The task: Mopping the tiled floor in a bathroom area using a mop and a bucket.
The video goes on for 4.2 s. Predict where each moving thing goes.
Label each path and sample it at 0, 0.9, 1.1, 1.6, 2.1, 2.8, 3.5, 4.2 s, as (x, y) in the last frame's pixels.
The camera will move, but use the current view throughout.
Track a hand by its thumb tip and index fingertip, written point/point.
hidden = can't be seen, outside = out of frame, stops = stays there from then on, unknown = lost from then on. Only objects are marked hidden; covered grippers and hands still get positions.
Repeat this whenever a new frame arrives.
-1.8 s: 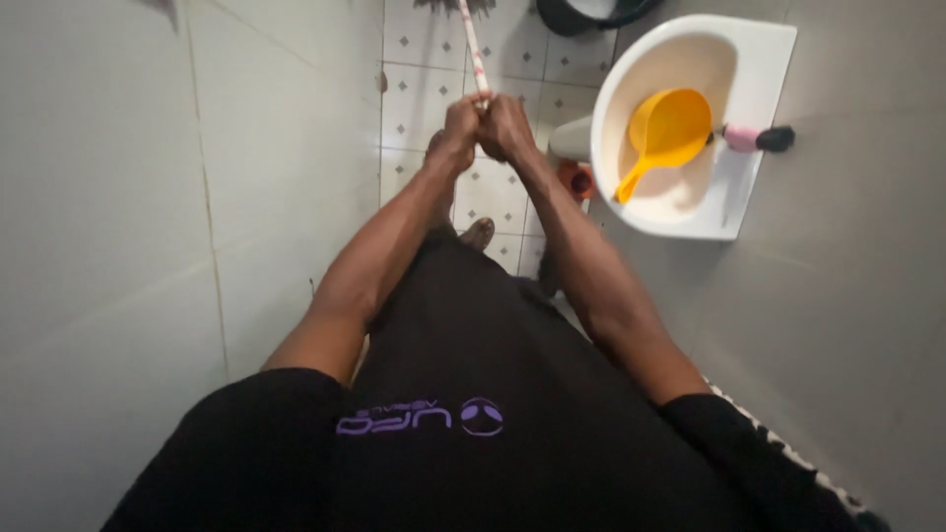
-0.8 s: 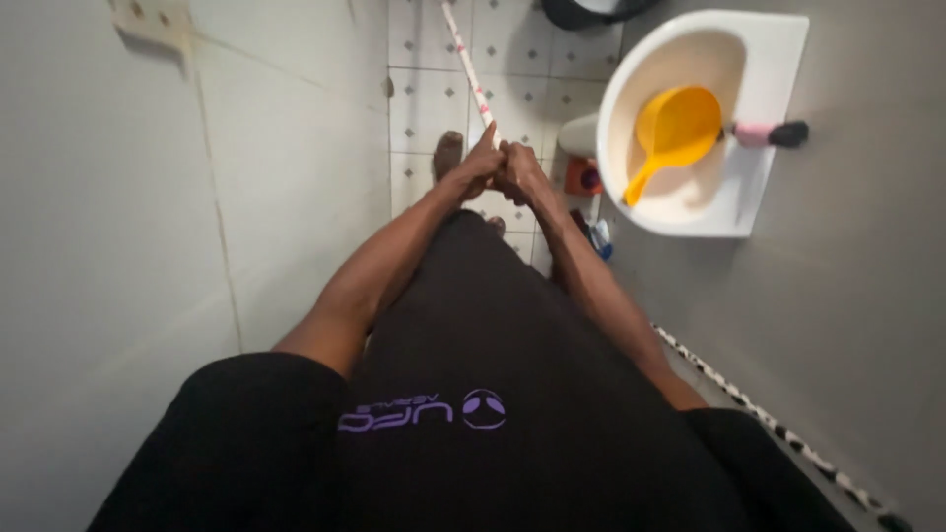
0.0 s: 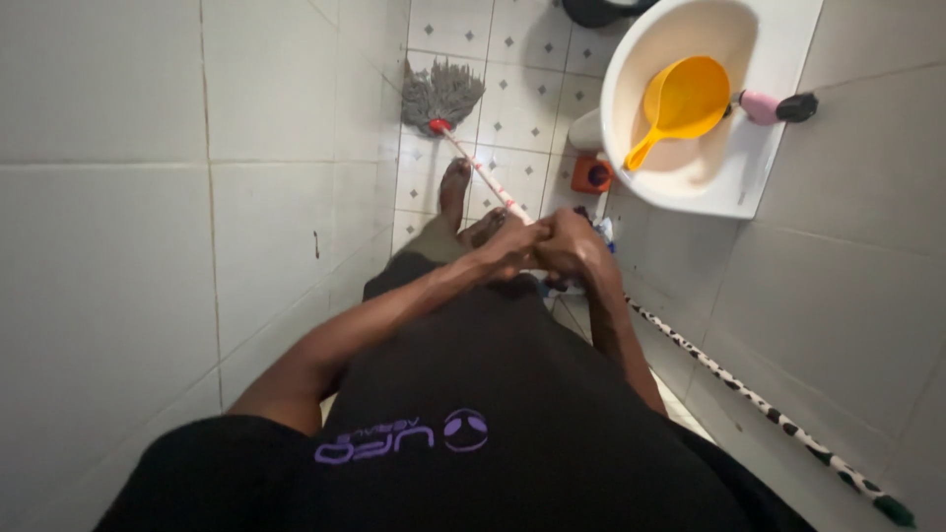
grey string mop with white and red handle: (471, 161) outside outside (472, 63) (491, 159) (517, 42) (522, 54) (526, 197)
left hand: (549, 230)/(559, 237) (465, 50)/(450, 28) (479, 66)/(479, 55) (512, 197)/(513, 197) (530, 271)/(522, 263) (514, 151)/(509, 118) (513, 119)/(520, 148) (535, 310)/(532, 312)
right hand: (533, 243)/(531, 248) (441, 63)/(448, 61) (467, 76)/(465, 82) (499, 198)/(500, 201) (519, 276)/(519, 265) (504, 146)/(506, 143) (511, 137)/(514, 125) (535, 312)/(526, 302)

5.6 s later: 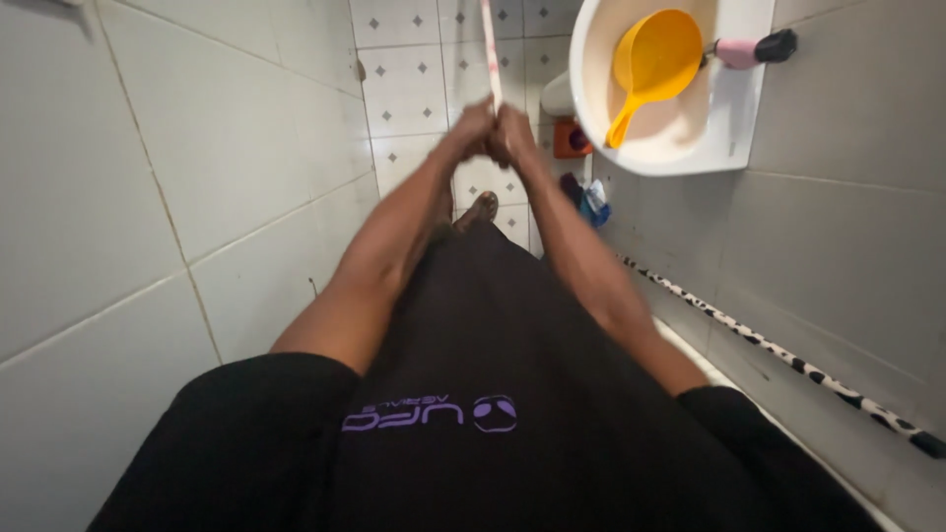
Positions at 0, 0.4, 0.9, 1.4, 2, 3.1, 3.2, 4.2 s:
grey string mop with white and red handle: (489, 41) (498, 131) (500, 212) (480, 155) (430, 28) (433, 176) (430, 174) (426, 136)
left hand: (491, 112)/(489, 91) (536, 249)/(533, 239) (549, 323)/(569, 301) (540, 275)/(543, 276) (445, 72)/(444, 67) (515, 256)/(518, 265) (514, 258)/(516, 265) (470, 221)/(472, 214)
right hand: (488, 125)/(494, 125) (531, 257)/(533, 253) (550, 315)/(549, 314) (522, 261)/(519, 266) (434, 80)/(431, 94) (502, 272)/(496, 265) (501, 267)/(497, 264) (457, 232)/(452, 222)

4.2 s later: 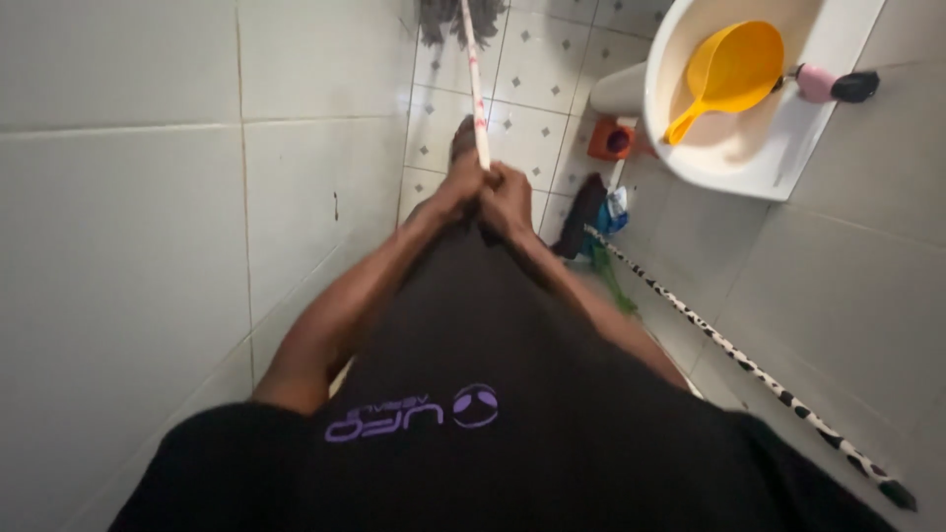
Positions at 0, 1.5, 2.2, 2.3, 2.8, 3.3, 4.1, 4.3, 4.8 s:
grey string mop with white and red handle: (473, 71) (483, 67) (475, 77) (473, 51) outside outside (488, 81) (492, 85) (498, 52)
left hand: (496, 174)/(498, 168) (526, 189)/(508, 167) (498, 181)/(483, 188) (497, 165)/(486, 169) outside outside/(495, 0) (532, 197)/(510, 208) (535, 198)/(505, 205) (527, 169)/(508, 171)
right hand: (486, 179)/(483, 168) (509, 199)/(498, 205) (477, 185)/(470, 186) (476, 166)/(467, 169) outside outside/(471, 2) (519, 209)/(506, 211) (521, 207)/(506, 213) (506, 171)/(500, 170)

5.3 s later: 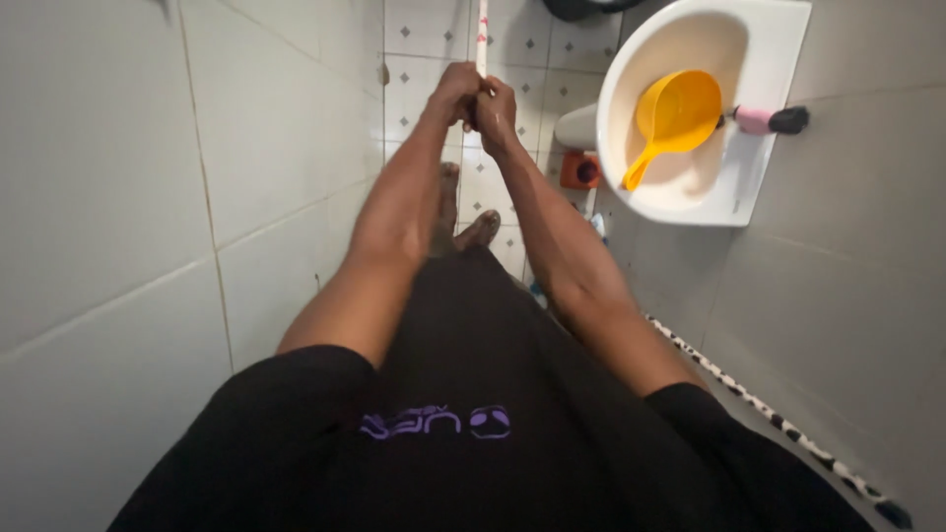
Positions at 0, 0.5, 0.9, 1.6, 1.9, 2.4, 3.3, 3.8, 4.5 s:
grey string mop with white and red handle: (482, 30) (486, 53) (501, 134) (498, 232) (502, 185) (511, 31) outside (461, 5) outside
left hand: (484, 81)/(490, 86) (488, 117)/(490, 126) (527, 242)/(511, 233) (517, 294)/(528, 283) (521, 266)/(512, 269) (512, 104)/(515, 103) (538, 141)/(539, 151) (515, 140)/(526, 143) outside
right hand: (473, 85)/(466, 92) (485, 122)/(474, 129) (519, 248)/(512, 228) (513, 308)/(505, 309) (508, 281)/(500, 278) (505, 106)/(500, 111) (527, 137)/(522, 145) (511, 128)/(508, 129) outside

